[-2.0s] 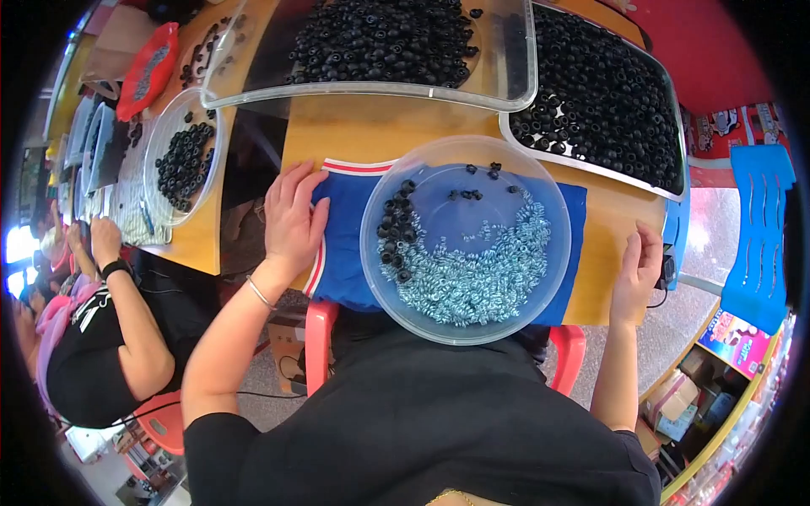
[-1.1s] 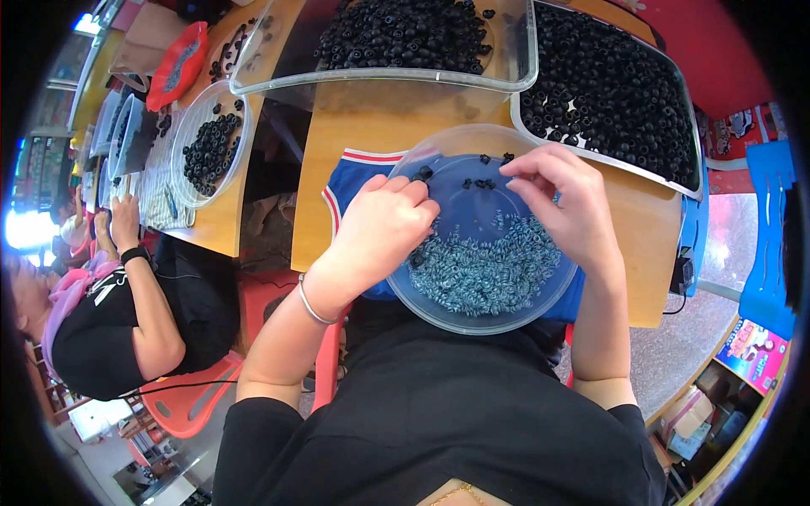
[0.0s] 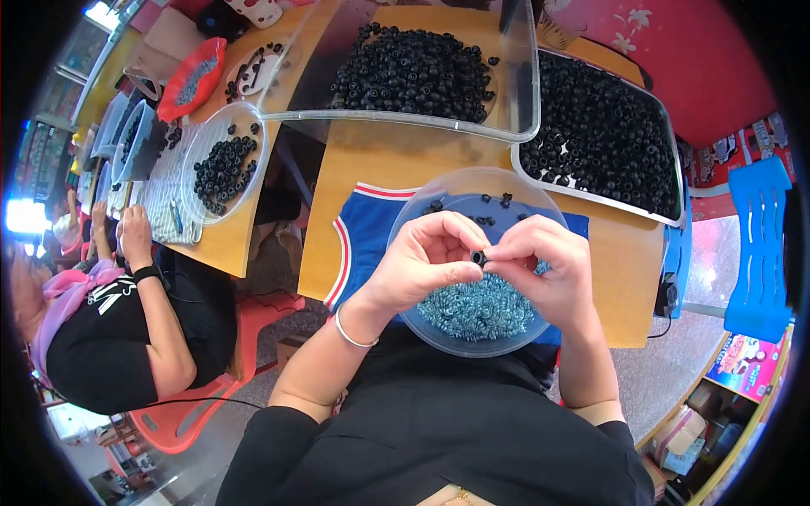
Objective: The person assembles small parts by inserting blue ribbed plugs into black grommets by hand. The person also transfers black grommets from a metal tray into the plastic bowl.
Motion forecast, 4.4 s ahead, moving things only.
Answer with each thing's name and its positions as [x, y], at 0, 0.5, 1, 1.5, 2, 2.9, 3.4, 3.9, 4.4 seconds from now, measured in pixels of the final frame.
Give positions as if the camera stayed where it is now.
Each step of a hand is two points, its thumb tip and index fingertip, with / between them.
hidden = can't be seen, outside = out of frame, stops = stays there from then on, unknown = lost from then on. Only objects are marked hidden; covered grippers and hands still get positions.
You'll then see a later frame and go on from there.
black grommet: [480, 258] [460, 187] [469, 198] [483, 219] [485, 228] [493, 243] [493, 260] hidden hidden
small black insert: [521, 216] [521, 216] [524, 217] [527, 217] [508, 238] [495, 255] hidden hidden hidden
left hand: [480, 272]/[476, 244] [452, 189]/[453, 174] [457, 195]/[469, 179] [471, 214]/[487, 201] [473, 226]/[481, 209] [487, 231]/[497, 224] [488, 251]/[494, 198] [435, 100]/[424, 62] [447, 229]/[452, 211]
right hand: [491, 266]/[496, 250] [552, 215]/[549, 192] [526, 212]/[520, 204] [521, 220]/[519, 199] [501, 245]/[509, 226] [486, 263]/[500, 231] [474, 275]/[482, 237] [531, 219]/[527, 196] [515, 248]/[512, 239]

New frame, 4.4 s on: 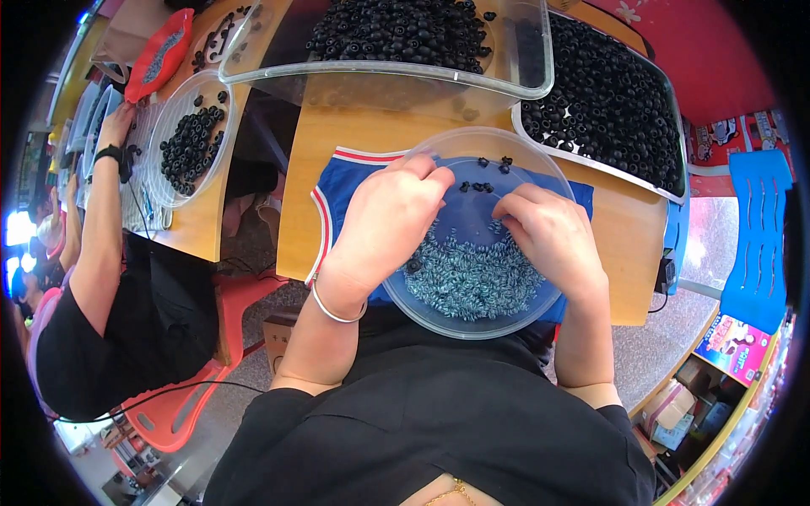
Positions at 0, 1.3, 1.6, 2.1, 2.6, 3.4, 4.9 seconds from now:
black grommet: hidden [454, 189] [474, 194] [484, 200] [490, 202] [476, 180] [491, 218]
small black insert: hidden hidden hidden hidden hidden [512, 188] [502, 227]
left hand: [439, 201]/[444, 182] [444, 194]/[454, 175] [475, 193]/[487, 182] [479, 199]/[486, 182] [480, 198]/[490, 181] [467, 175]/[482, 161] [485, 207]/[495, 198]
right hand: [514, 222]/[511, 213] [509, 230]/[504, 216] [505, 231]/[503, 219] [517, 198]/[516, 184] [511, 204]/[512, 178] [519, 195]/[518, 178] [494, 234]/[505, 206]

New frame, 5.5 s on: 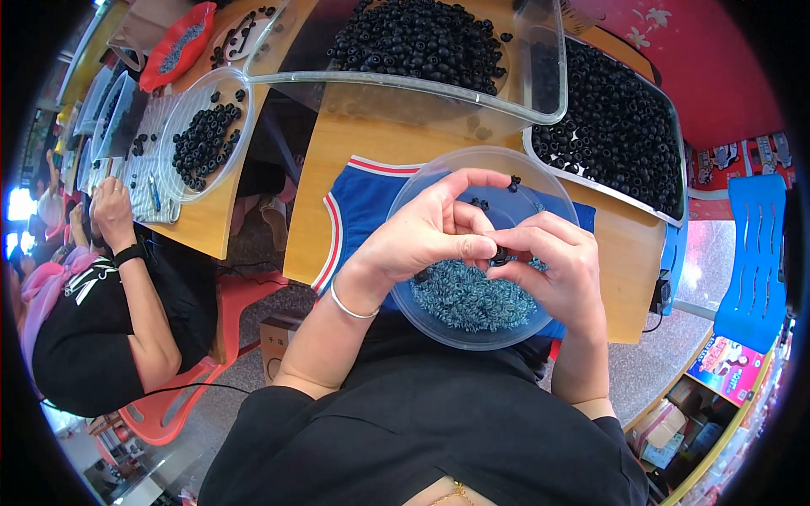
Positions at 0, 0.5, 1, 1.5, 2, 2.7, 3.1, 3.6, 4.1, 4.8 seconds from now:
black grommet: [500, 256] [484, 88] hidden hidden hidden hidden hidden hidden hidden hidden
black grommet: [479, 253] [479, 253] [479, 253] [479, 253] [479, 253] [479, 253] [479, 253] [479, 253] [490, 242] [514, 217]
left hand: [499, 246]/[505, 183] [484, 96]/[477, 72] [373, 186]/[374, 177] [373, 183]/[374, 177] [369, 177]/[370, 171] [369, 180]/[369, 173] [367, 180]/[371, 175] [361, 181]/[364, 171] [475, 255]/[490, 248] [508, 221]/[520, 198]
right hand: [491, 267]/[500, 238] [524, 244]/[549, 168] [620, 236]/[629, 231] [589, 221]/[584, 224] [592, 214]/[599, 190] [581, 218]/[593, 194] [583, 220]/[588, 204] [517, 229]/[519, 217] [539, 220]/[538, 205] [531, 226]/[542, 213]

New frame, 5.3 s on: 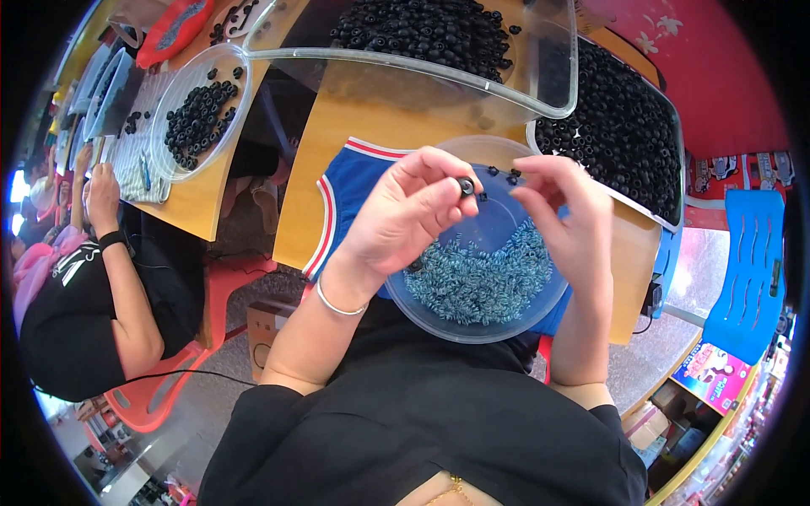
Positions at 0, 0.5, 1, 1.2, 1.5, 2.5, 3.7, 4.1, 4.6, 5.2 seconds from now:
black grommet: [464, 187] [474, 196] [488, 204] [491, 208] [492, 214] [490, 228] hidden hidden hidden hidden
small black insert: hidden hidden [513, 211] [502, 217] [498, 222] hidden hidden hidden hidden hidden
black grommet: hidden hidden hidden hidden hidden hidden [457, 196] [451, 172] [457, 176] [463, 184]
left hand: [451, 184]/[461, 169] [465, 191]/[481, 176] [479, 204]/[494, 184] [482, 208]/[494, 186] [485, 214]/[497, 194] [489, 217]/[493, 174] [452, 200]/[465, 185] [459, 177]/[464, 160] [461, 177]/[469, 161] [465, 187]/[476, 172]
right hand: [512, 203]/[519, 168] [508, 198]/[503, 187] [510, 215]/[518, 197] [498, 222]/[511, 204] [498, 226]/[510, 209] [480, 242]/[485, 196] [510, 219]/[509, 214] [515, 215]/[509, 206] [513, 224]/[499, 213] [492, 241]/[492, 232]

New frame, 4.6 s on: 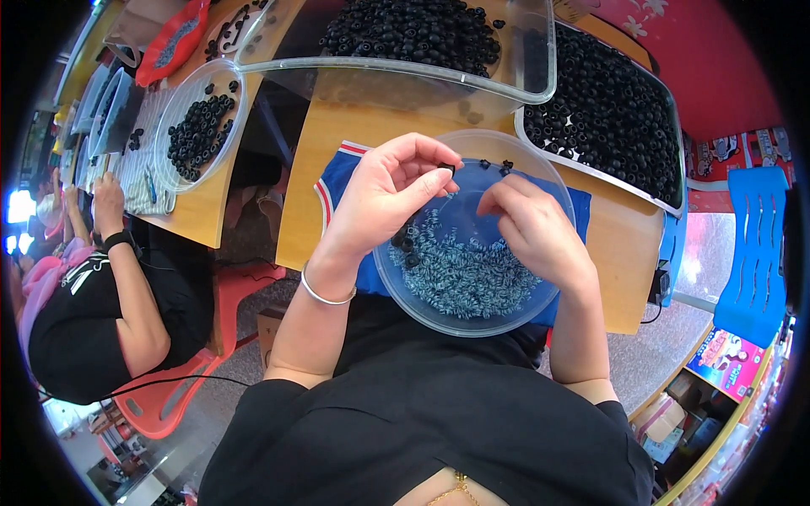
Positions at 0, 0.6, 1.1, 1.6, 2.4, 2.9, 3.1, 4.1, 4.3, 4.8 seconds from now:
black grommet: [445, 170] [453, 178] [454, 178] [459, 184] [474, 198] [485, 209] [489, 202] [479, 192] stops
blue ribbed plug: hidden hidden hidden [485, 210] [498, 207] [510, 202] [497, 201] hidden hidden hidden
left hand: [449, 170]/[457, 155] [455, 180]/[466, 165] [456, 180]/[468, 167] [463, 192]/[470, 174] [488, 219]/[489, 209] [482, 207]/[487, 195] [477, 197]/[486, 184] [472, 187]/[489, 171] [474, 187]/[493, 170] [474, 190]/[495, 168]
right hand: [507, 215]/[493, 205] [488, 234]/[488, 225] [480, 235]/[478, 222] [499, 209]/[500, 196] [513, 207]/[512, 194] [515, 209]/[515, 187] [510, 212]/[509, 194] [557, 166]/[526, 146] [574, 167]/[545, 149] [544, 208]/[541, 178]

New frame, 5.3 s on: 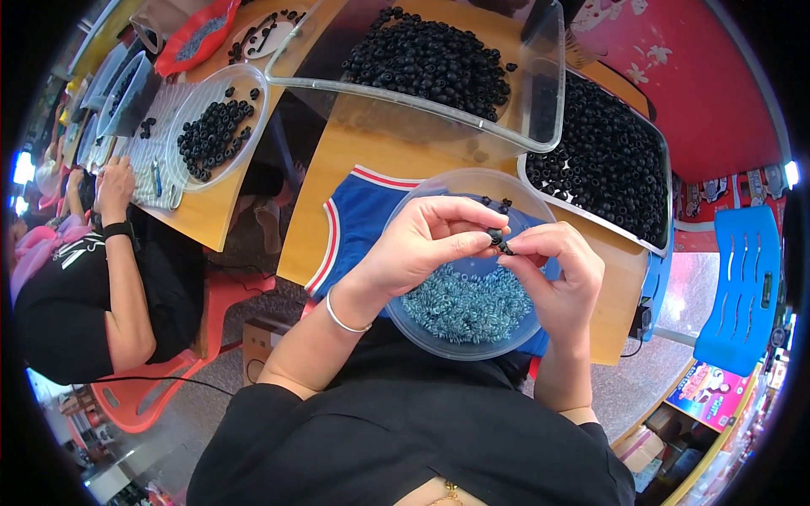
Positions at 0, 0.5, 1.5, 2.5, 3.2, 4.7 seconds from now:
black grommet: [495, 237] [498, 239] [496, 263] hidden hidden hidden
left hand: [487, 238]/[503, 216] [490, 244]/[507, 223] [491, 258]/[503, 187] [424, 244]/[431, 236] [468, 211]/[470, 193] [466, 212]/[474, 201]
right hand: [503, 254]/[518, 243] [501, 254]/[519, 248] [485, 281]/[495, 234] [501, 222]/[491, 201] [485, 269]/[478, 263] [502, 207]/[493, 190]

